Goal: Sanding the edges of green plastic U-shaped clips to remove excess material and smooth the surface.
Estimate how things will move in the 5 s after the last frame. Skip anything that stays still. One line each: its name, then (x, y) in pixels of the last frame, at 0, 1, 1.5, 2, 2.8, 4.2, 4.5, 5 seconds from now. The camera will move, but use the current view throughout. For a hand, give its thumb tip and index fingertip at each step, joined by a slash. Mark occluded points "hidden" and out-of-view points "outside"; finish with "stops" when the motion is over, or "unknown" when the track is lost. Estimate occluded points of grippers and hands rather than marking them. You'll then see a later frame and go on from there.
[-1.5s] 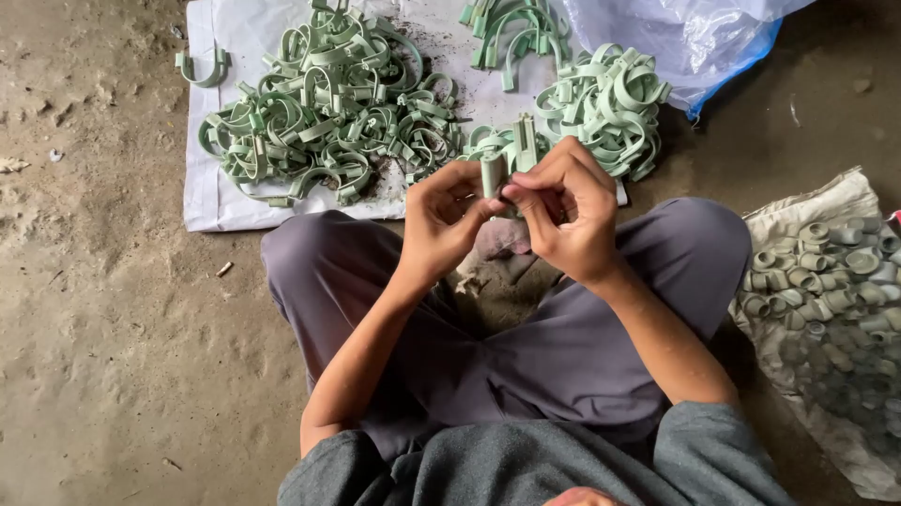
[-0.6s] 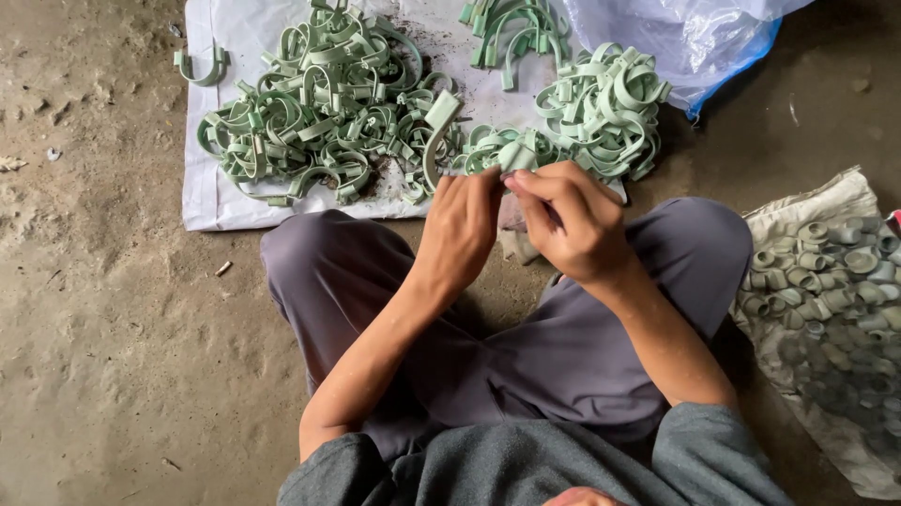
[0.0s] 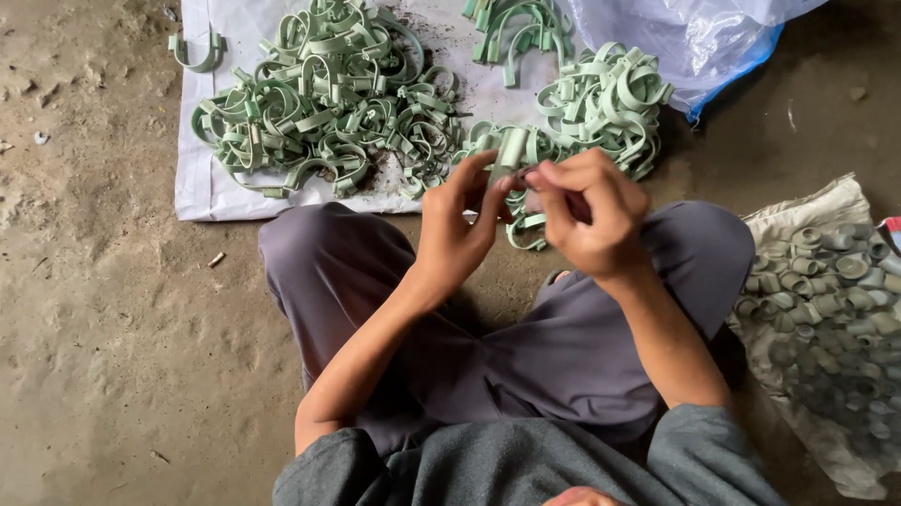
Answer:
green U-shaped plastic clip: (505, 162) (520, 150) (520, 160) (534, 168) (527, 136) (557, 112) (548, 103) (546, 108)
pink and beige cloth: (570, 204) (579, 193) (557, 209) (539, 237) (520, 211) (522, 221) stops
left hand: (504, 184)/(501, 157) (515, 193)/(522, 174) (504, 187)/(523, 185) (498, 183)/(516, 162) (507, 182)/(509, 169) (511, 209)/(511, 158) (503, 202)/(509, 149) (503, 206)/(506, 155)
right hand: (537, 164)/(541, 172) (602, 126)/(609, 137) (599, 126)/(601, 126) (556, 181)/(523, 143) (506, 174)/(495, 144) (519, 181)/(526, 157) (521, 179)/(511, 163) (510, 185)/(516, 171)

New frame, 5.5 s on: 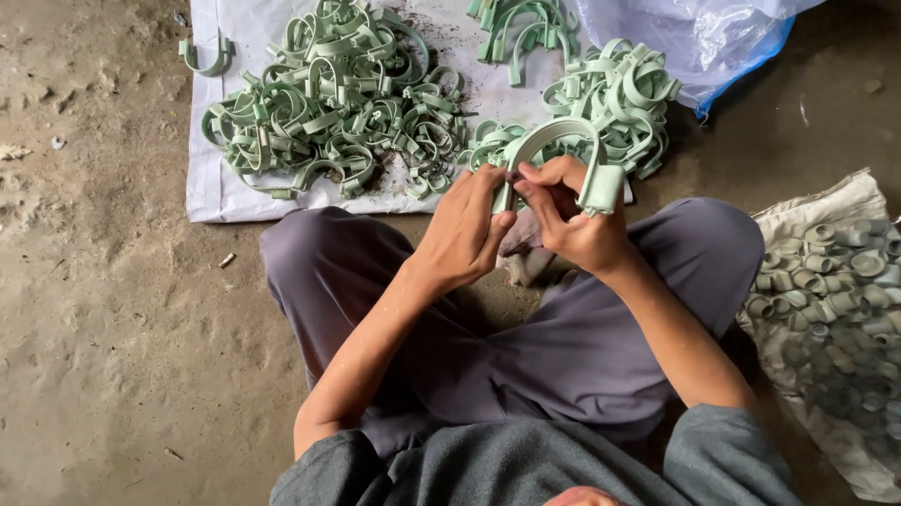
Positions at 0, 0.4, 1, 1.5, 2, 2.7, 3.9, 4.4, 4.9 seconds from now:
green U-shaped plastic clip: (549, 134) (554, 136) (560, 128) (534, 144) (530, 156) (508, 145) (507, 173) (494, 185) (493, 189)
pink and beige cloth: (525, 236) (532, 221) (547, 189) (551, 188) (569, 186) (594, 183) (550, 175) (520, 179) (516, 180)
left hand: (513, 217)/(515, 176) (510, 214)/(515, 183) (534, 213)/(523, 193) (513, 197)/(526, 215) (505, 190)/(525, 195) (494, 188)/(500, 184) (528, 228)/(529, 220) (524, 247)/(529, 231) (521, 265)/(539, 243)
right hand: (513, 187)/(521, 185) (541, 181)/(526, 164) (548, 128)/(551, 135) (513, 165)/(517, 170) (546, 156)/(530, 147) (606, 114)/(604, 122) (542, 157)/(559, 143) (503, 189)/(516, 159) (511, 170)/(509, 157)

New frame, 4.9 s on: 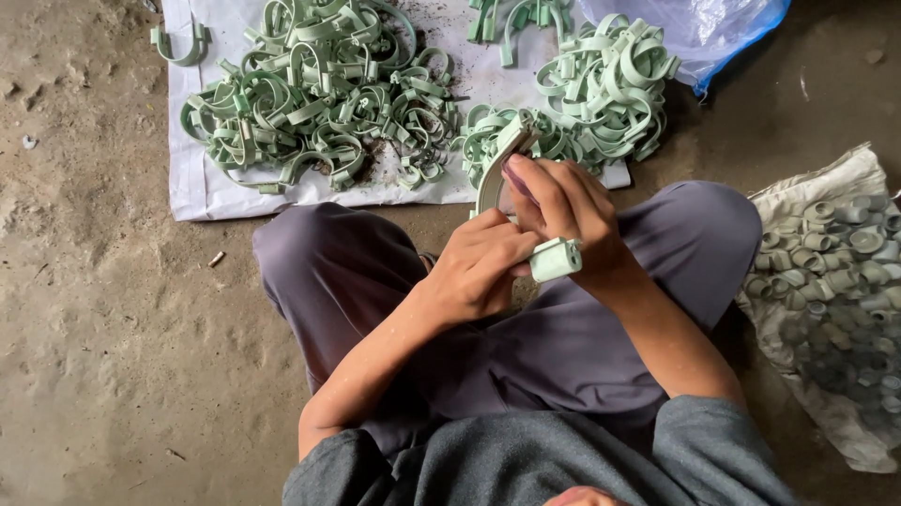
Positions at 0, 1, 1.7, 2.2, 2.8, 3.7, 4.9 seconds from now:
green U-shaped plastic clip: (491, 190) (491, 175) (491, 163) (497, 157) (529, 133) (453, 186) (419, 177)
pink and beige cloth: (517, 180) (584, 160) (582, 173) (541, 218) (516, 211) hidden (639, 184)
left hand: (524, 270)/(542, 246) (512, 243)/(528, 223) (531, 232)/(542, 220) (498, 214)/(498, 218) (438, 152)/(438, 99) (416, 160)/(422, 137) (434, 162)/(429, 138)
right hand: (511, 169)/(509, 156) (569, 126)/(566, 118) (609, 109)/(606, 98) (520, 211)/(507, 205) (506, 196)/(507, 181) (494, 184)/(487, 175) (709, 109)/(704, 109)

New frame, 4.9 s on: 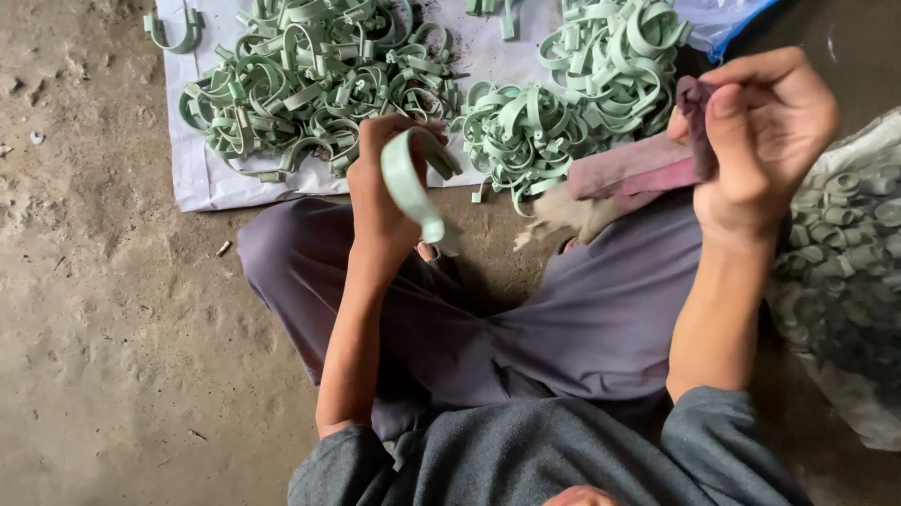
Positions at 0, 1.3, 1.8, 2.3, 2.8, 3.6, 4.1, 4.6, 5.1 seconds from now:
green U-shaped plastic clip: (403, 169) hidden outside outside (633, 19) hidden hidden hidden hidden
pink and beige cloth: (633, 171) (468, 139) (458, 143) (455, 163) (456, 175) (475, 175) (485, 181) (513, 102) (486, 121)
left hand: (418, 153)/(412, 128) (450, 171)/(454, 169) (437, 173)/(449, 161) (436, 192)/(442, 188) (439, 202)/(444, 195) (459, 214)/(465, 203) (512, 169)/(489, 89) (447, 78)/(442, 50) (454, 88)/(454, 78)

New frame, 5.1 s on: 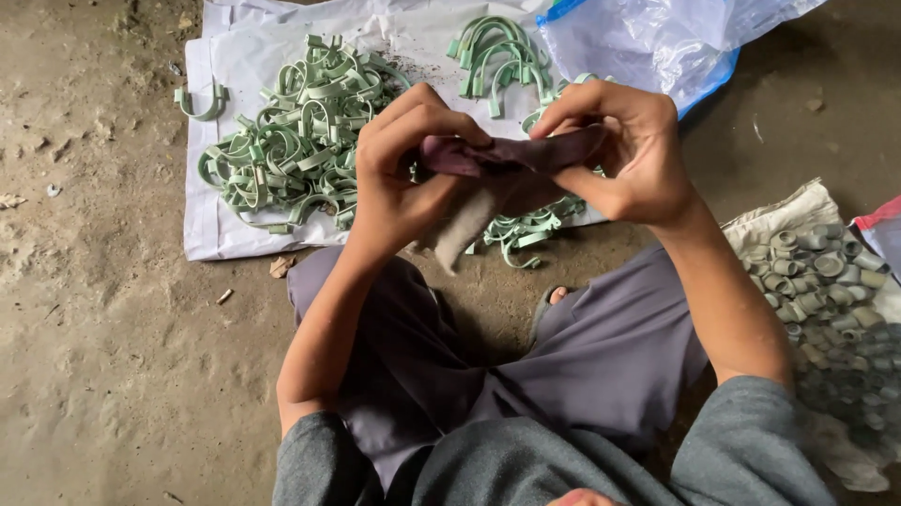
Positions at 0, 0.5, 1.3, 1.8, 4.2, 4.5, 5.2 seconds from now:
pink and beige cloth: (500, 171) (513, 177) (507, 180) (502, 201) hidden (625, 212) (509, 254)
green U-shaped plastic clip: hidden hidden hidden hidden (345, 144) (373, 87) (431, 180)
left hand: (480, 148)/(482, 142) (442, 155)/(462, 182) (462, 133)/(468, 135) (489, 172)/(483, 152) (350, 167)/(347, 162) (366, 140)/(385, 128) (422, 244)/(439, 212)
right hand: (548, 163)/(543, 138) (591, 131)/(579, 149) (530, 149)/(541, 141) (541, 168)/(542, 172) unknown

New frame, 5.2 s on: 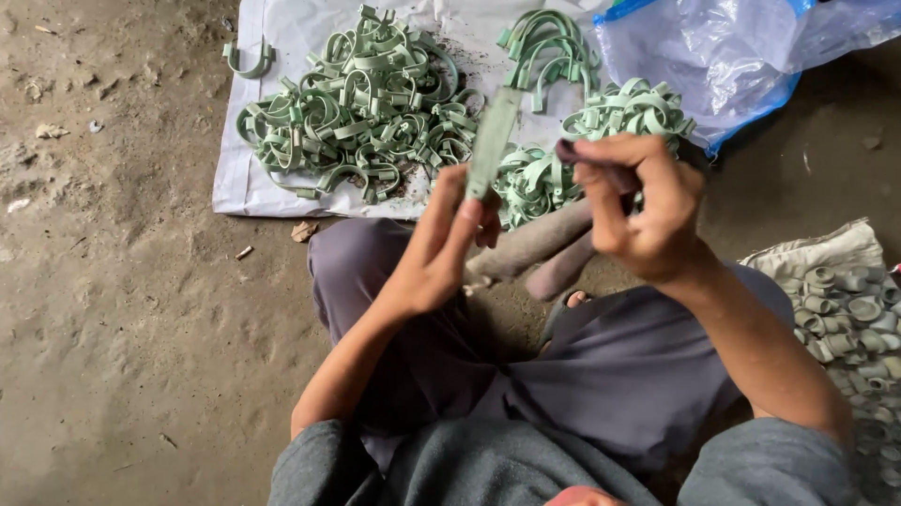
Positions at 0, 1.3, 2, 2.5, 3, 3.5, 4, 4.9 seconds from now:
pink and beige cloth: (560, 225) (540, 217) (548, 269) (544, 265) (549, 263) (568, 224) (561, 256) (564, 243)
green U-shaped plastic clip: (491, 141) (308, 130) (531, 156) (524, 169) (520, 177) (528, 186) (536, 198) (540, 200)
left hand: (472, 205)/(492, 176) (307, 231)/(342, 204) (509, 235)/(514, 205) (497, 225)/(519, 222) (504, 227)/(523, 225) (510, 231)/(527, 221) (515, 244)/(525, 251) (522, 255)/(529, 255)
right hand: (588, 162)/(583, 148) (557, 156)/(554, 140) (544, 203)/(529, 195) (523, 220)/(508, 209) (548, 197)/(526, 184) (532, 200)/(530, 195) (559, 200)/(548, 205) (556, 199)/(553, 198)

